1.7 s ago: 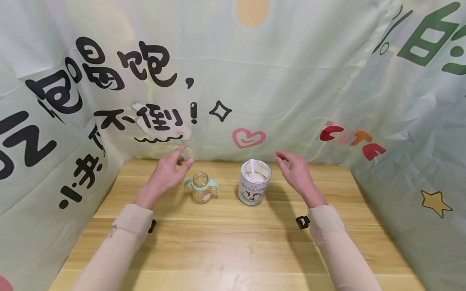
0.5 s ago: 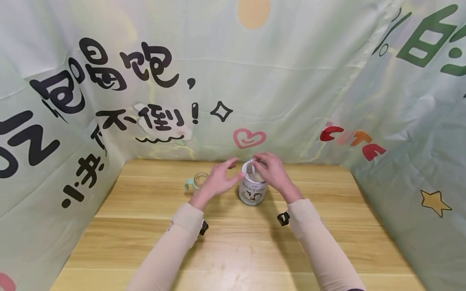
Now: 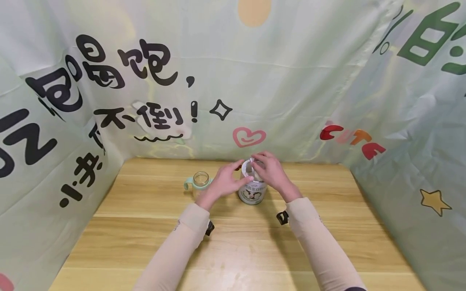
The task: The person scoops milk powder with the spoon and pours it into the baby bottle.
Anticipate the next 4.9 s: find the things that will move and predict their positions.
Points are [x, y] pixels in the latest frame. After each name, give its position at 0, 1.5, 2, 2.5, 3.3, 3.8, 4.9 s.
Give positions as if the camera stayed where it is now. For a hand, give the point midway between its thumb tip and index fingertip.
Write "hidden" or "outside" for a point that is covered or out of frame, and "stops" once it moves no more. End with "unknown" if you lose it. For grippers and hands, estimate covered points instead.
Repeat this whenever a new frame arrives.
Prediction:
white plastic measuring spoon: [253, 167] [259, 169] [259, 168] [259, 168] [261, 167] [262, 166] [257, 161]
left hand: [252, 168] [253, 169] [253, 169] [253, 169] [253, 170] [253, 169] [240, 163]
right hand: [255, 160] [267, 155] [266, 157] [266, 157] [276, 155] [278, 154] [275, 149]

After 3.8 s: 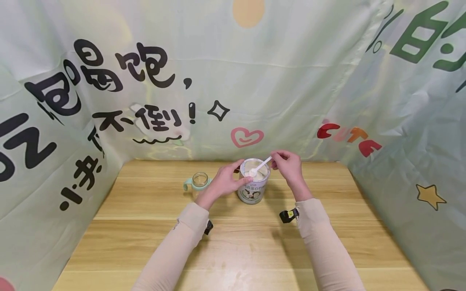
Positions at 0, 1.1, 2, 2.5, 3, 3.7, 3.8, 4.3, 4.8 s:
white plastic measuring spoon: [261, 166] [255, 160] [230, 161] [221, 163] [214, 165] [208, 168] [207, 168] stops
left hand: [252, 169] [238, 163] [211, 169] [204, 172] [202, 177] stops
right hand: [276, 153] [272, 149] [247, 150] [238, 152] [229, 154] [222, 157] [222, 157] [220, 158] [217, 159]

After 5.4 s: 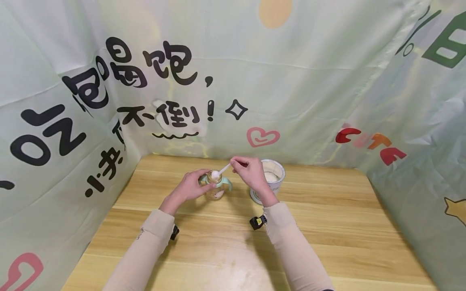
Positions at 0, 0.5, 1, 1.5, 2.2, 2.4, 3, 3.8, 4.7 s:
white plastic measuring spoon: [222, 170] [221, 170] [222, 169] [222, 169] [222, 168] [222, 168] [223, 167] [233, 163] [255, 160]
right hand: [234, 162] [236, 163] [237, 163] [239, 163] [239, 162] [239, 162] [242, 160] [252, 156] [276, 155]

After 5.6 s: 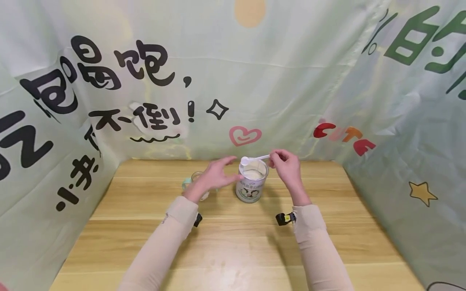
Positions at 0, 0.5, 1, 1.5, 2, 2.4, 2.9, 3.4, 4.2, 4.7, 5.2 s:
white plastic measuring spoon: [254, 159] [261, 163] [260, 168] [258, 170] [257, 172] [256, 173] [257, 172] [258, 170] [259, 167] [260, 165] [258, 163]
right hand: [275, 154] [281, 157] [274, 161] [267, 167] [263, 169] [262, 167] [264, 166] [270, 162] [277, 160] [277, 158] [276, 155]

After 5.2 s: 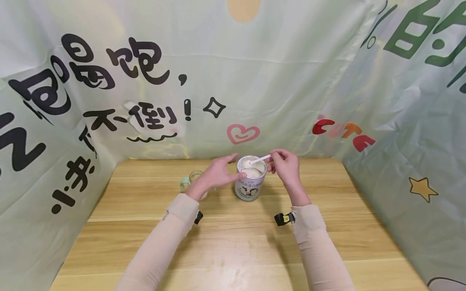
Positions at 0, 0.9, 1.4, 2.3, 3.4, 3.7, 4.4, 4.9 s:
white plastic measuring spoon: [256, 161] [233, 159] [223, 162] [209, 165] [206, 169] stops
left hand: [246, 163] [219, 166] [210, 168] [202, 177] stops
right hand: [274, 153] [250, 150] [238, 153] [224, 157] [221, 164] [221, 165] stops

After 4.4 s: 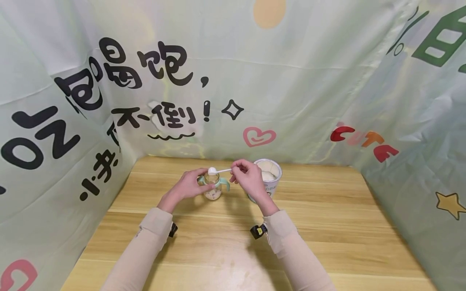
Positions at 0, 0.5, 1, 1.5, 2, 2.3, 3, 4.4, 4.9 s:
white plastic measuring spoon: [221, 171] [220, 171] [220, 171] [220, 172] [220, 173] [220, 172] [220, 175] [228, 167] [244, 162]
left hand: [216, 178] [216, 179] [216, 179] [216, 179] [216, 179] [216, 178] [216, 179] [220, 176] [227, 169]
right hand: [236, 168] [236, 169] [236, 170] [237, 173] [237, 173] [236, 171] [235, 172] [245, 165] [261, 160]

